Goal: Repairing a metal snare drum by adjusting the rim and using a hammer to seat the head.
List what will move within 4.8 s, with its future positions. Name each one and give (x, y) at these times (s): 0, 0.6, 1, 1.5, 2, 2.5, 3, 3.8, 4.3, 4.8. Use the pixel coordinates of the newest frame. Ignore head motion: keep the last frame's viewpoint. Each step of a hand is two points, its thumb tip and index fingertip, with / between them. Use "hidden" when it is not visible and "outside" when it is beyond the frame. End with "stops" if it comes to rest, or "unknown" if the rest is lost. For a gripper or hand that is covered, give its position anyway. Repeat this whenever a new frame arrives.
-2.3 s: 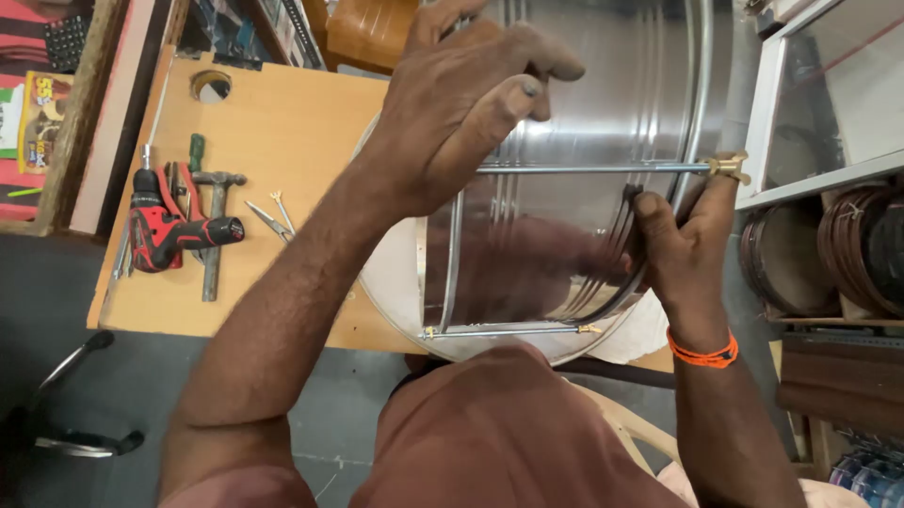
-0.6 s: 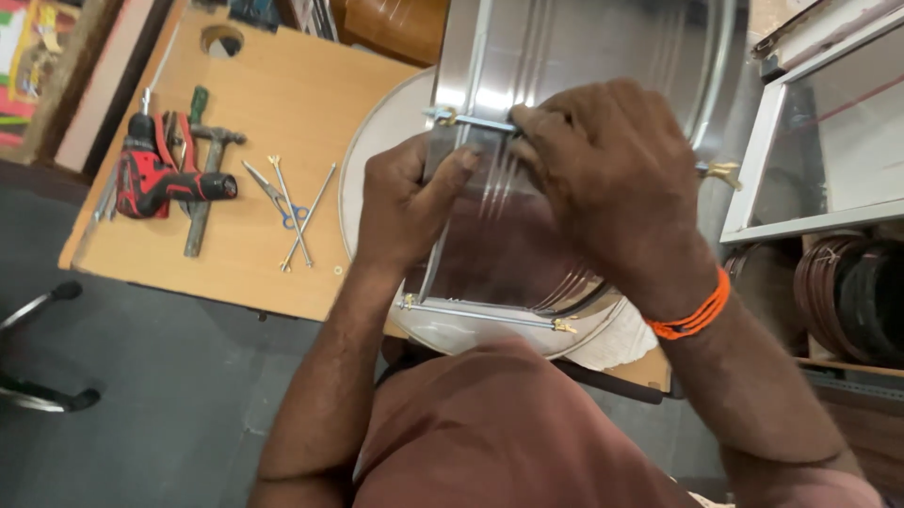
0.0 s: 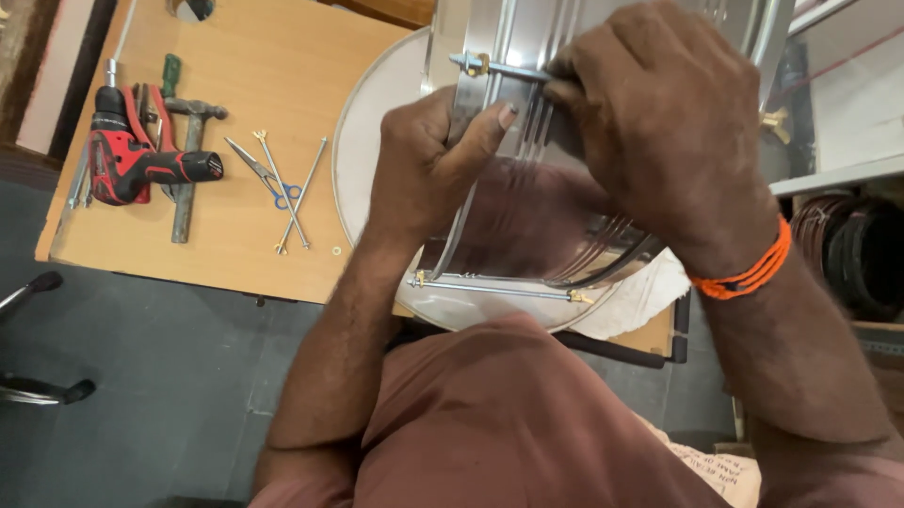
metal snare drum: (572, 134) (558, 145) (541, 143) (526, 117) (549, 103) (525, 94) (541, 118) (569, 131) (561, 130) (568, 130)
ball-peen hammer: (189, 159) (189, 159) (189, 159) (193, 163) (203, 157) (259, 167) (230, 146) (273, 92) (320, 89) (366, 105)
left hand: (503, 112)/(482, 143) (503, 103)/(476, 140) (490, 106)/(485, 123) (199, 242)/(190, 239) (218, 204)/(175, 202) (263, 187)/(276, 195) (232, 183)/(264, 199) (262, 136)/(318, 189) (302, 147)/(349, 202) (328, 141)/(360, 200)
right hand: (550, 80)/(592, 75) (601, 100)/(625, 95) (617, 102)/(616, 88) (631, 89)/(629, 72) (674, 90)/(677, 76) (633, 85)/(633, 71) (684, 30)/outside (754, 9)/outside (749, 6)/(747, 25) (745, 20)/(750, 20)

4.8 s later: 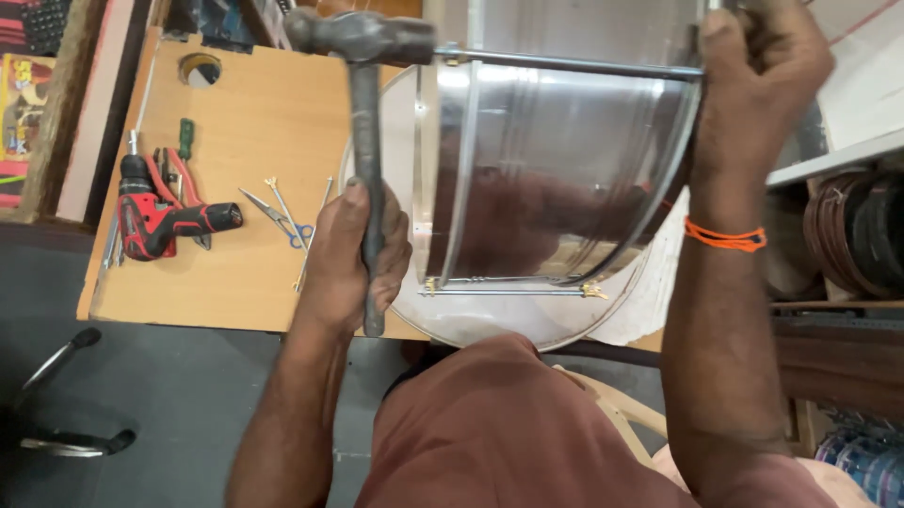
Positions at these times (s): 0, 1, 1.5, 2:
ball-peen hammer: (367, 141) (361, 168) (317, 224) (304, 228)
left hand: (337, 179)/(371, 229) (335, 215)/(372, 260) (320, 252)/(310, 265) (306, 250)/(293, 253)
right hand: (709, 24)/(714, 23) (715, 39)/outside (723, 29)/outside (730, 31)/outside

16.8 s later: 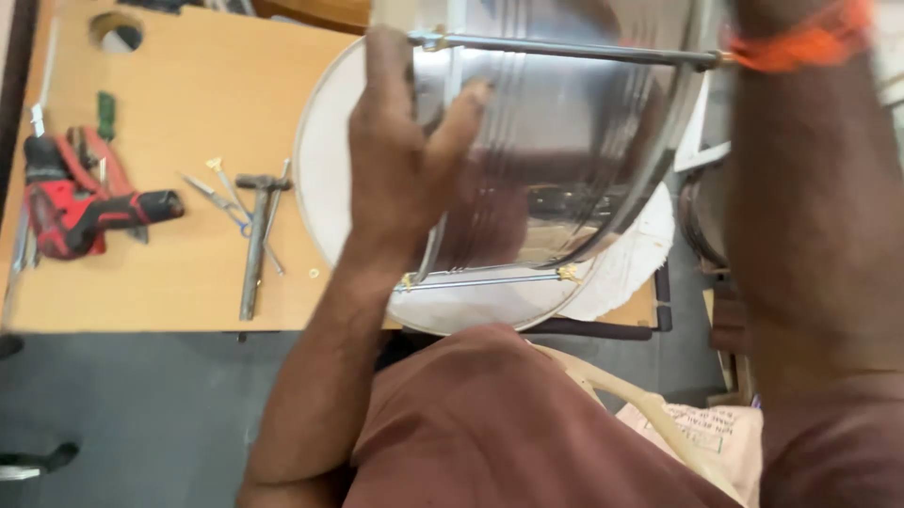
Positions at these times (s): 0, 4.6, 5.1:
ball-peen hammer: (257, 237) (331, 97) (323, 104)
left hand: (481, 84)/(431, 64) (308, 81)/(336, 130) (305, 90)/(332, 144)

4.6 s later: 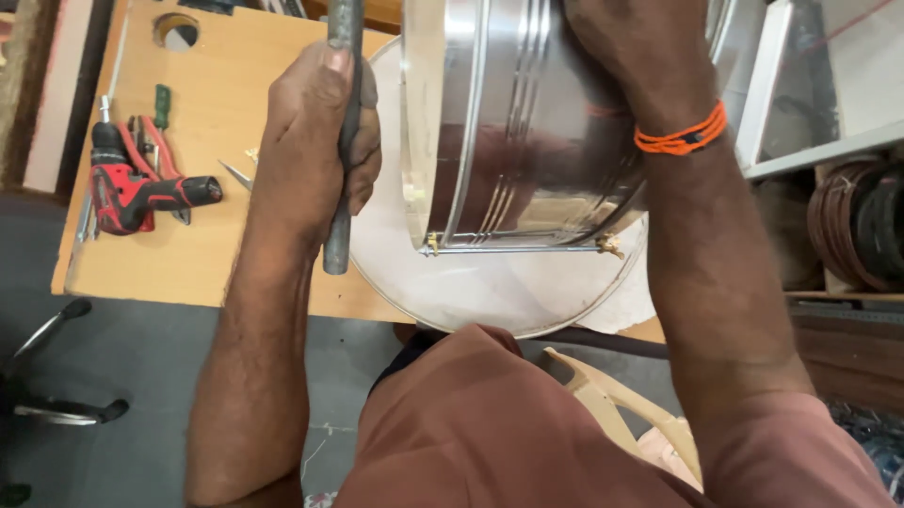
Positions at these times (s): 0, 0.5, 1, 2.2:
ball-peen hammer: (345, 63) (334, 67) (338, 86) (336, 230)
left hand: (324, 49)/(352, 100) (318, 52)/(346, 112) (330, 92)/(354, 135) (339, 249)/(329, 253)

